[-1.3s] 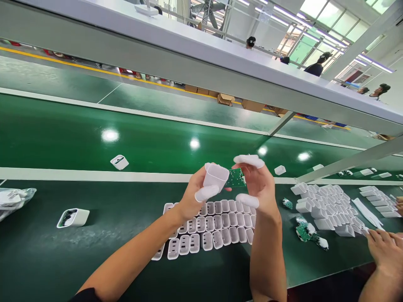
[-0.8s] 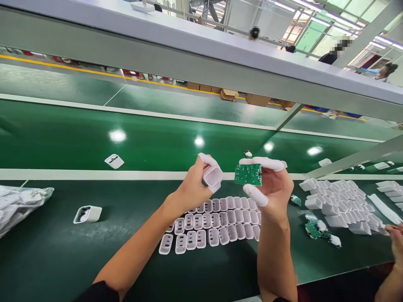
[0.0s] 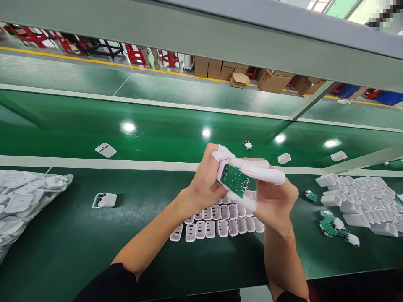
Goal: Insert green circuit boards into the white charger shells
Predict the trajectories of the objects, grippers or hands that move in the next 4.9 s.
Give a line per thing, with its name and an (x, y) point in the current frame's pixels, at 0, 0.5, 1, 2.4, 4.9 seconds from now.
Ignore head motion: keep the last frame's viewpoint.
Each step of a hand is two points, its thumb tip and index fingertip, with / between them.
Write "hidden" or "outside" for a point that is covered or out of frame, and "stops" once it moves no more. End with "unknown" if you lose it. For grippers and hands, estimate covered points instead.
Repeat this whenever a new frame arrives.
white charger shell: (224, 172) (225, 172) (226, 170) (234, 167) (215, 159)
green circuit board: (236, 180) (235, 178) (233, 174) hidden (342, 169)
left hand: (244, 179)/(236, 161) (240, 177)/(235, 162) (230, 174)/(234, 162) (231, 183)/(231, 162) (228, 166)/(219, 157)
right hand: (225, 198)/(245, 172) (225, 195)/(243, 170) (224, 186)/(238, 160) (240, 177)/(237, 155) (383, 179)/(313, 161)

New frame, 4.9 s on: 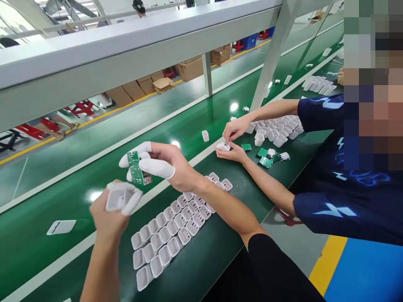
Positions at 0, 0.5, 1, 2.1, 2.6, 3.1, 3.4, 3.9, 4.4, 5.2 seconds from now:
white charger shell: (120, 198) (133, 192) (146, 186) (177, 159) (103, 228) (94, 234) (93, 236) (94, 236) (101, 235) (122, 227)
green circuit board: (137, 168) (90, 261) hidden hidden (190, 185) (183, 196) (179, 202) (180, 203) (171, 206) (117, 211)
right hand: (120, 177)/(134, 169) (110, 272)/(81, 266) (212, 153)/(206, 154) (224, 148)/(215, 153) (201, 158)/(195, 172) unknown

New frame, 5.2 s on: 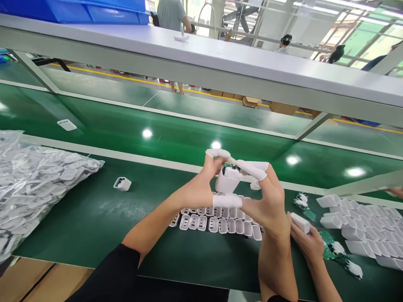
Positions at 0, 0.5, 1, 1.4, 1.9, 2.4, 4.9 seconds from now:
white charger shell: (227, 182) (208, 252) (200, 301) (237, 229) (230, 171) (228, 167) (158, 238)
green circuit board: (232, 170) (203, 251) hidden hidden hidden hidden (133, 235)
left hand: (238, 202)/(230, 162) (197, 298)/(204, 253) outside (222, 281)/(231, 219) (214, 176)/(215, 162) (213, 170)/(214, 154) outside/(142, 228)
right hand: (243, 197)/(251, 174) (211, 260)/(209, 241) outside (233, 290)/(256, 229) (229, 176)/(237, 157) (224, 171)/(232, 152) unknown

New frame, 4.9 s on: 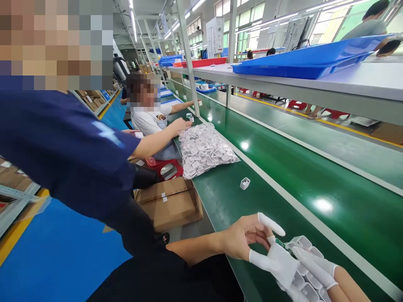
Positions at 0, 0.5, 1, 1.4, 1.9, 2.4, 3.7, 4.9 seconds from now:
white charger shell: (283, 264) (280, 269) (308, 259) (316, 250) (317, 254) (319, 255) (278, 215) (278, 215)
left hand: (270, 289)/(281, 243) (269, 286)/(280, 252) (290, 283)/(293, 236) (324, 262)/(314, 231) (351, 266)/(336, 245) (353, 266)/(337, 243) (279, 222)/(275, 206) outside

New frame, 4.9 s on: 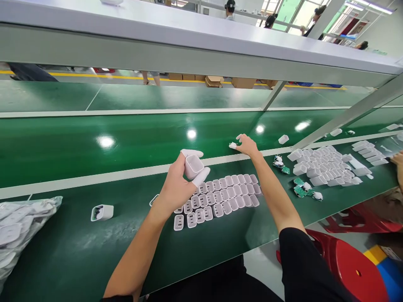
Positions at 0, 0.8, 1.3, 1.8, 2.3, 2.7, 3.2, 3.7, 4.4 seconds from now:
white charger shell: (193, 167) (179, 190) (181, 193) (182, 189) (182, 190) (181, 191) (182, 184) (194, 177) (212, 174)
green circuit board: (234, 146) (209, 178) (199, 203) (190, 201) (187, 204) (174, 208) hidden hidden hidden
left hand: (207, 172)/(201, 157) (197, 198)/(186, 178) (191, 194)/(196, 175) (190, 193)/(197, 174) (190, 194)/(197, 173) (200, 195)/(198, 175) (207, 189)/(193, 162) (207, 186)/(199, 169) (207, 175)/(201, 172)
right hand: (231, 147)/(235, 142) (229, 174)/(218, 152) (212, 203)/(217, 173) (208, 203)/(211, 177) (208, 203)/(208, 176) (200, 197)/(202, 171) (203, 184)/(199, 167) (212, 180)/(202, 157) (213, 167)/(207, 163)

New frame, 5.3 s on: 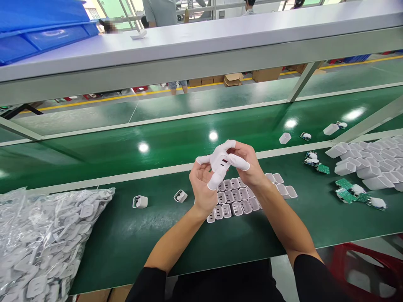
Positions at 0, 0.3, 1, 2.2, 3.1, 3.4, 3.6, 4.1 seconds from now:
white charger shell: (220, 160) (222, 157) (218, 156) (178, 150) (140, 160) stops
white charger shell: (192, 149) (192, 149) (192, 149) (192, 149) (192, 149) (192, 149) (186, 149) (206, 156)
left hand: (225, 167)/(215, 160) (226, 165)/(218, 158) (211, 154)/(215, 151) (200, 141)/(200, 138) (167, 217)/(166, 215) (150, 234)/(153, 227) (145, 210)/(145, 203) (190, 168)/(189, 161)
right hand: (223, 158)/(220, 155) (224, 156)/(223, 154) (238, 140)/(222, 144) (265, 135)/(248, 142) (182, 223)/(188, 226) (177, 169)/(178, 163) (165, 162)/(168, 155) (197, 160)/(196, 149)

